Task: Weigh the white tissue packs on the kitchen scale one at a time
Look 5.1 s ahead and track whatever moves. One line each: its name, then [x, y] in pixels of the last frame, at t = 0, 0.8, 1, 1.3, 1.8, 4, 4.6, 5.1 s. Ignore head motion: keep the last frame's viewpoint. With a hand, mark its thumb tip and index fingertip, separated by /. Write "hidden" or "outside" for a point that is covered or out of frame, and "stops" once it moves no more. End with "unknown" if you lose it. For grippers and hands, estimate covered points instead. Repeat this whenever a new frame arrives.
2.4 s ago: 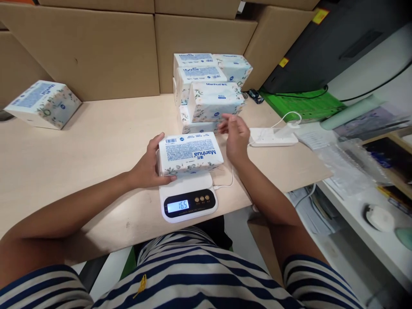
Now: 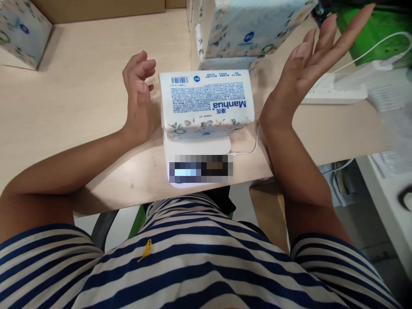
white Manhua tissue pack: [207, 104] [188, 117] [257, 68] outside [276, 29] [308, 6] stops
white Manhua tissue pack: [23, 36] [23, 36] [23, 36] [23, 36] [23, 36] [8, 2] [204, 102] [203, 99]
left hand: [138, 88]/[154, 63] [128, 78]/[160, 93] [119, 75]/[156, 81] [123, 68]/[158, 81] [132, 71]/[166, 93] outside [178, 139]/[163, 55] [175, 141]/[155, 60]
right hand: [308, 49]/outside [217, 144]/[215, 89] [269, 123]/[346, 44] [341, 2]/outside [277, 44]/[292, 8] [318, 53]/[320, 25] [325, 50]/[320, 30] [243, 107]/[231, 97]

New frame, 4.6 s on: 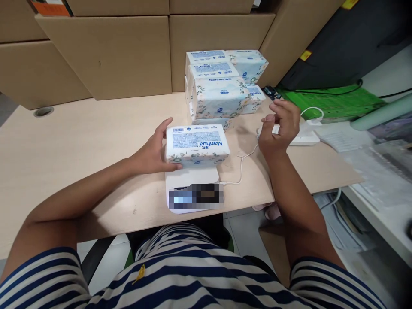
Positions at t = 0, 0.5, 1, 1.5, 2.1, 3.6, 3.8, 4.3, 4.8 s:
white Manhua tissue pack: [196, 145] [195, 144] [195, 146] [195, 146] [195, 146] [184, 144] [179, 145] [327, 15] [250, 77]
left hand: [178, 171]/[171, 119] [176, 172]/[166, 122] [149, 132]/[175, 135] [162, 139]/[175, 140] [161, 139]/[174, 140] [147, 135]/[154, 119] [139, 129]/[150, 119] [142, 117]/[158, 124] [143, 118]/[161, 129]
right hand: [269, 117]/[264, 107] [225, 148]/[218, 141] [227, 149]/[217, 143] [222, 150]/[214, 142] [221, 148]/[217, 146] [189, 163]/[174, 120] [187, 159]/[159, 124] [294, 72]/outside [246, 94]/[240, 67]

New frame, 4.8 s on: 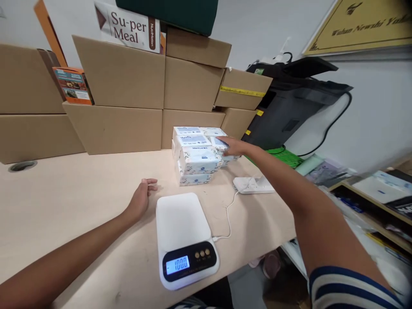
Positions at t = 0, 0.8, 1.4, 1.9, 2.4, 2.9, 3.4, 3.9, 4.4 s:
white Manhua tissue pack: [223, 146] [226, 155] stops
white Manhua tissue pack: [200, 160] [200, 160] [200, 160] [200, 160] [200, 160] [200, 160] [200, 160] [209, 161] [210, 164]
left hand: [143, 176]/[156, 183] [167, 195]/[172, 202] [147, 197]/[151, 203] [148, 195]/[153, 200] [152, 195]/[157, 200] [150, 193]/[154, 198] [168, 187]/[164, 168] [186, 158]/[200, 165] [188, 164]/[193, 168]
right hand: [223, 156]/[215, 139] [210, 194]/[214, 182] [176, 207]/[180, 189] [187, 212]/[187, 192] [187, 221]/[183, 200] [200, 195]/[196, 188] [230, 168]/[231, 158] [235, 168]/[230, 158] [234, 170]/[229, 156]

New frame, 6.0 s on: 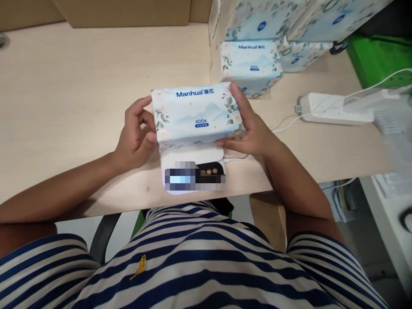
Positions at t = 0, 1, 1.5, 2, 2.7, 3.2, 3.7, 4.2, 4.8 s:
white Manhua tissue pack: [196, 114] [199, 113] [199, 113] [199, 113] [99, 64] [62, 48] [51, 41] [11, 34] [1, 23]
right hand: [216, 152]/[220, 86] [261, 130]/[243, 72] [275, 121]/[250, 66] [278, 120]/[254, 66] [245, 118]/[241, 78] [239, 117]/[243, 78] [242, 112]/[248, 73] [237, 117]/[243, 79] [233, 114]/[236, 76]

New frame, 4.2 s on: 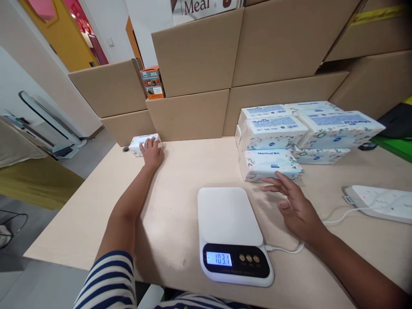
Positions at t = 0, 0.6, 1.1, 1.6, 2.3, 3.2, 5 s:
white Manhua tissue pack: [272, 165] [272, 165] [278, 161] [260, 166] [260, 168] [241, 198] [240, 202]
left hand: [159, 149]/[161, 143] [160, 148]/[161, 140] [179, 144]/[179, 138] [232, 169]/[229, 157] [226, 170]/[232, 157] [209, 222]/[204, 171] [209, 232]/[202, 175]
right hand: [278, 201]/[276, 172] [273, 197]/[269, 169] [297, 170]/[301, 155] [293, 164]/[295, 156] [263, 188]/[280, 155] [272, 242]/[265, 181] [309, 248]/[279, 166]

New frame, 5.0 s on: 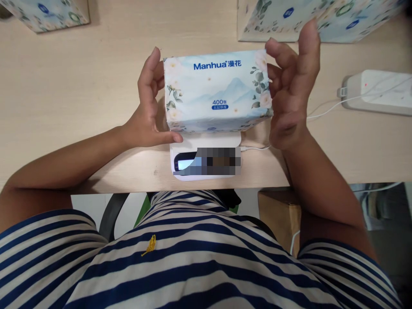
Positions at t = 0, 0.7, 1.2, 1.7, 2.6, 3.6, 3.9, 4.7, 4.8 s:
white Manhua tissue pack: [218, 90] [197, 96] outside outside outside outside stops
white Manhua tissue pack: outside outside outside outside outside outside outside [225, 95] [220, 95]
left hand: [173, 147]/[154, 54] [166, 140]/[129, 50] outside unknown
right hand: [288, 141]/[297, 18] [237, 144]/[270, 58] [249, 128]/[278, 44] [251, 111]/[272, 37] [252, 103]/[276, 32] [255, 73]/outside [259, 74]/outside [230, 145]/[278, 42] [227, 148]/[270, 50]

